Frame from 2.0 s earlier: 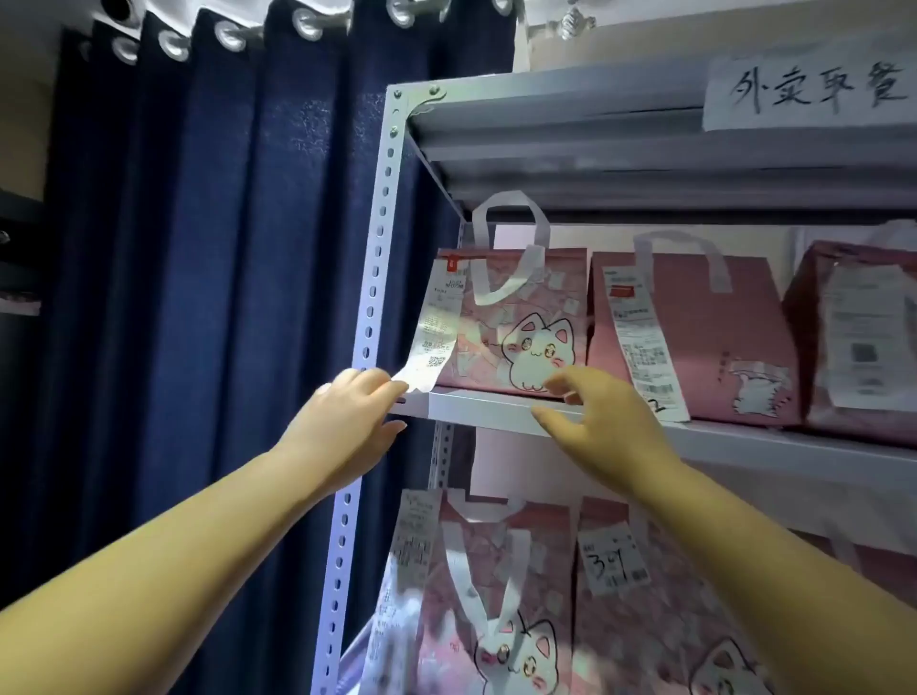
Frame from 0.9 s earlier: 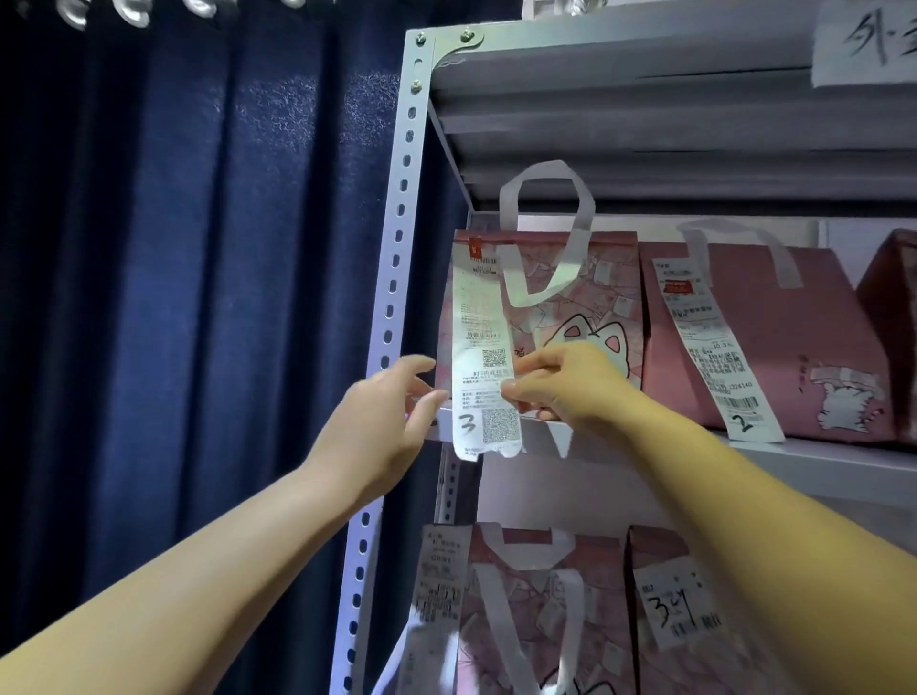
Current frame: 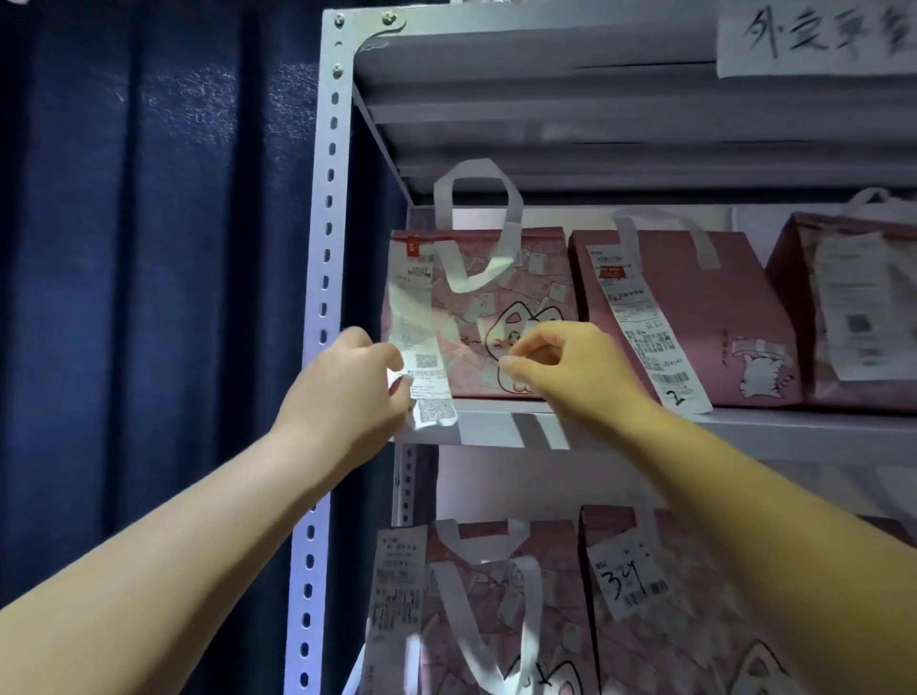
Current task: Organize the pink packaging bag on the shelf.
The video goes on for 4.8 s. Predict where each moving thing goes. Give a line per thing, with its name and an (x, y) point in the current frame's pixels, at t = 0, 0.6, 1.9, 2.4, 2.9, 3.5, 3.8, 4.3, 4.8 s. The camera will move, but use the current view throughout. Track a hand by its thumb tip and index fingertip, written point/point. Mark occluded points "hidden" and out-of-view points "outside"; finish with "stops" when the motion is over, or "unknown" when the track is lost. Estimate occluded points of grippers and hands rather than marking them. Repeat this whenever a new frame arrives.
white receipt marked 3: (418, 337) (388, 335) stops
left hand: (404, 364)/(400, 362) (634, 357)/(610, 365) (735, 328)/(713, 316) (864, 355)/(834, 342) (837, 335)/(823, 331) (842, 335)/(838, 337) outside/(914, 333) (879, 528)/(824, 511) outside
right hand: (501, 357)/(507, 359) (709, 358)/(718, 356) (808, 352)/(807, 361) outside (909, 360)/(916, 370) outside outside (871, 502)/(857, 507) (549, 672)/(559, 688)

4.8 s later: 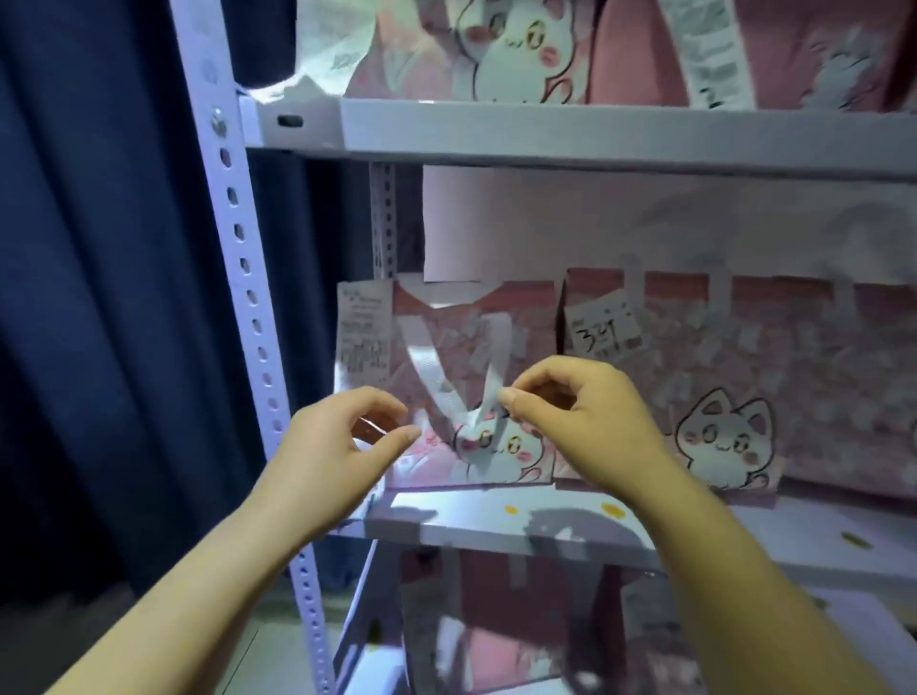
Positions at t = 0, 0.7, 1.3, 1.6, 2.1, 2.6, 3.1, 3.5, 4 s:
left hand: (419, 427)/(412, 420) (351, 453)/(345, 416) (345, 454)/(339, 432) (425, 436)/(424, 423) (581, 377)/(568, 387) (581, 349)/(578, 359) (617, 361)/(610, 367) (776, 417)/(764, 423) outside
right hand: (504, 392)/(512, 406) (418, 461)/(415, 436) (410, 460)/(406, 453) (508, 437)/(503, 435) (676, 380)/(677, 379) (690, 368)/(698, 361) (723, 376)/(720, 373) (880, 435)/(880, 441) outside

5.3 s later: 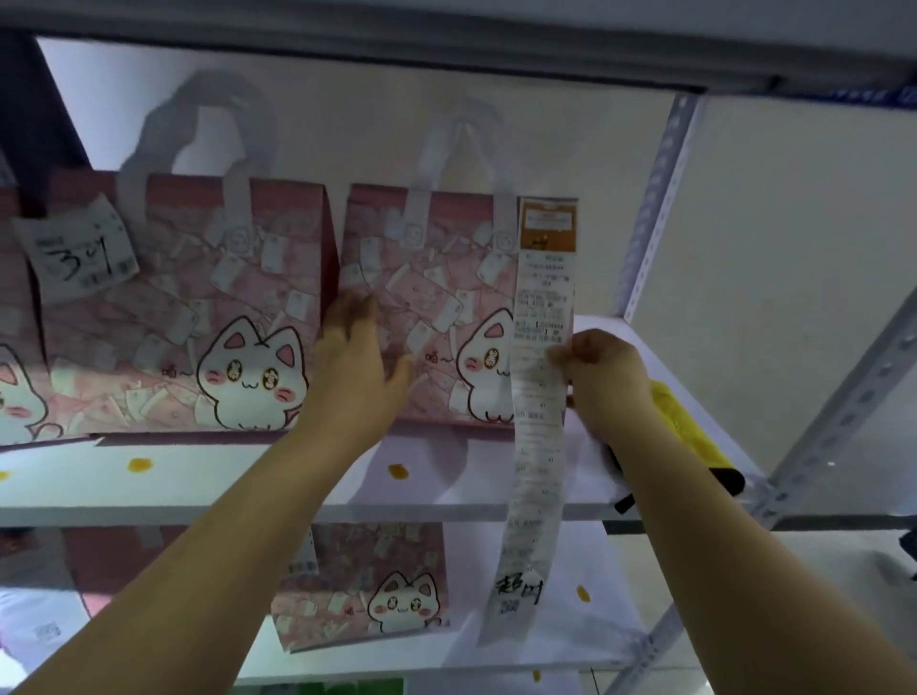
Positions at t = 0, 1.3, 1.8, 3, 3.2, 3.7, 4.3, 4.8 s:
pink cat bag with long orange-topped receipt: (456, 312) (576, 546) outside hidden hidden hidden outside outside
left hand: (409, 348)/(369, 287) (373, 594)/(345, 541) outside outside outside outside outside outside
right hand: (553, 347)/(551, 354) (865, 670)/(849, 670) unknown

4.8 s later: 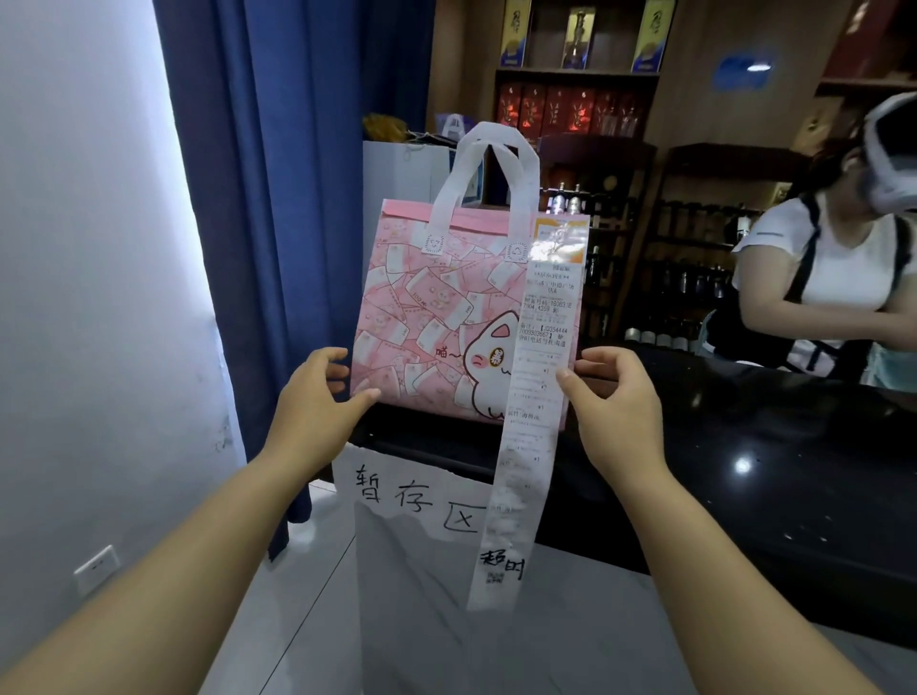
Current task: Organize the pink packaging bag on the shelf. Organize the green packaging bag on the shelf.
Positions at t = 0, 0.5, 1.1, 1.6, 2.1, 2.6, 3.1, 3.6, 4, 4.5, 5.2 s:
left hand: (381, 388)/(346, 348) (327, 475)/(303, 443) unknown
right hand: (560, 365)/(579, 355) (453, 440)/(458, 437) unknown

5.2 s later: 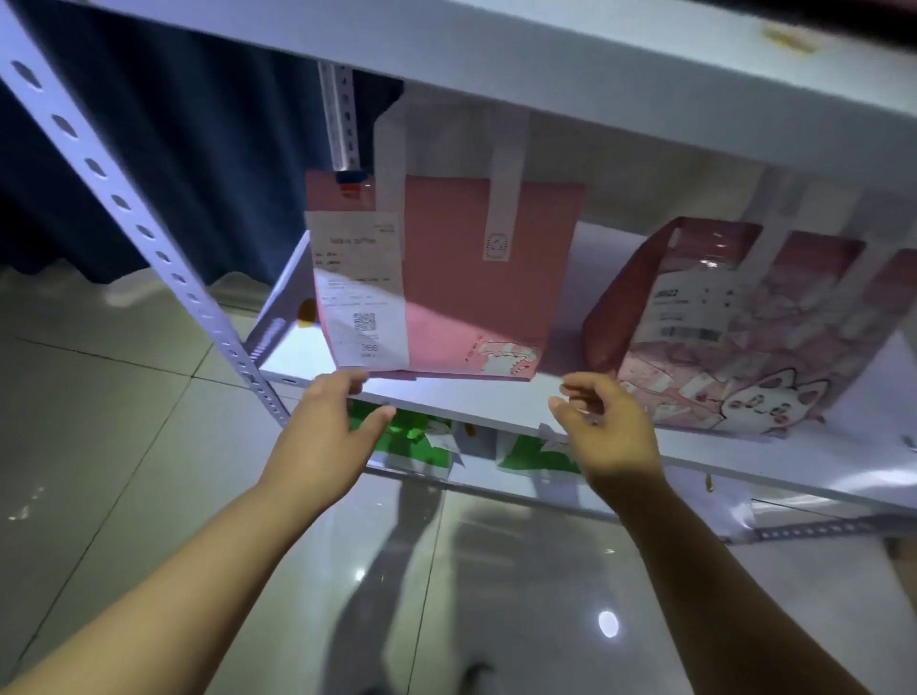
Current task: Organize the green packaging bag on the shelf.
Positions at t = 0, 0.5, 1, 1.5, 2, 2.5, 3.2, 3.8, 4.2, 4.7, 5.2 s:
pink cat bag with small barcode label: (759, 330) (759, 330) (725, 329) (710, 325) (685, 325) stops
green pizza bag with barcode label: (408, 437) (408, 437) (408, 437) (408, 437) (408, 437) (408, 437) (408, 437) (400, 420) stops
green pizza bag marked 14: (542, 453) (542, 453) (542, 453) (542, 453) (542, 453) (542, 453) (542, 453) (542, 453) (542, 453) (542, 453) (576, 433)
left hand: (390, 402)/(368, 370) (595, 428)/(580, 406) (649, 409)/(649, 366) (640, 404)/(632, 355) (605, 445)/(588, 400) (418, 511)/(413, 498) (379, 478)/(354, 449) (378, 460)/(361, 429) (380, 469)/(359, 444) (504, 491)/(493, 471) (520, 446)/(514, 440)
right hand: (552, 399)/(559, 379) (740, 452)/(746, 440) (779, 418)/(814, 384) (786, 420)/(818, 389) (771, 461)/(796, 436) (539, 517)/(546, 505) (450, 489)/(455, 478) (436, 474)/(438, 453) (453, 484)/(458, 470) (551, 500)/(552, 498) (593, 472)/(609, 460)

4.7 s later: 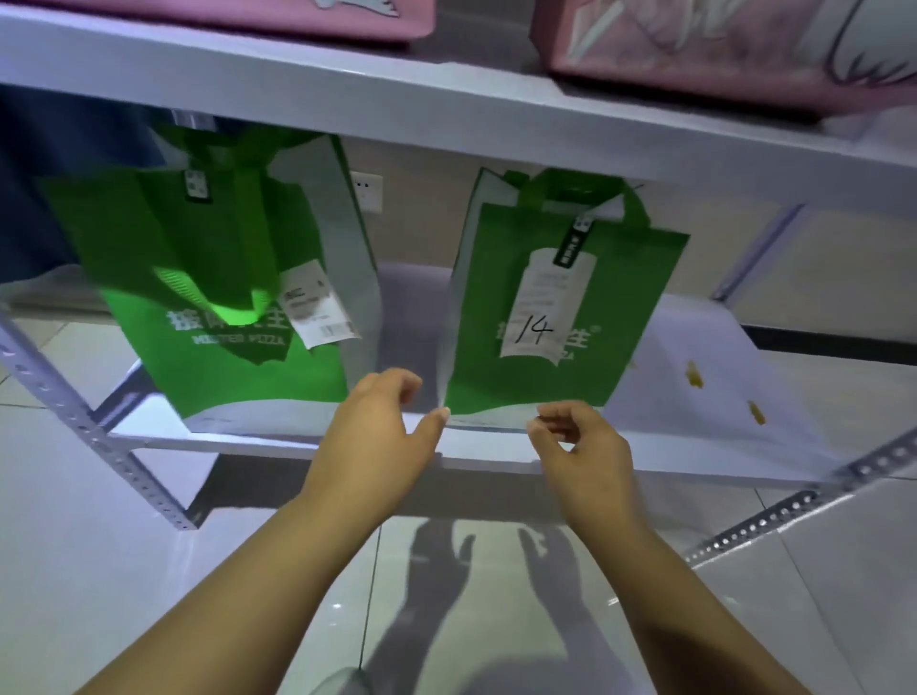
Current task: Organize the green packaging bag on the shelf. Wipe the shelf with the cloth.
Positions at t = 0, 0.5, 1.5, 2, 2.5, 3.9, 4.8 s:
green pizza bag marked 14: (552, 312) (557, 314) (583, 316) (583, 316) (583, 316) hidden hidden
left hand: (441, 400)/(418, 373) (468, 355)/(458, 354) (490, 395)/(471, 392) (617, 346)/(591, 343) unknown
right hand: (534, 422)/(536, 413) (595, 381)/(615, 363) (614, 430)/(615, 427) (804, 409)/(802, 413) unknown

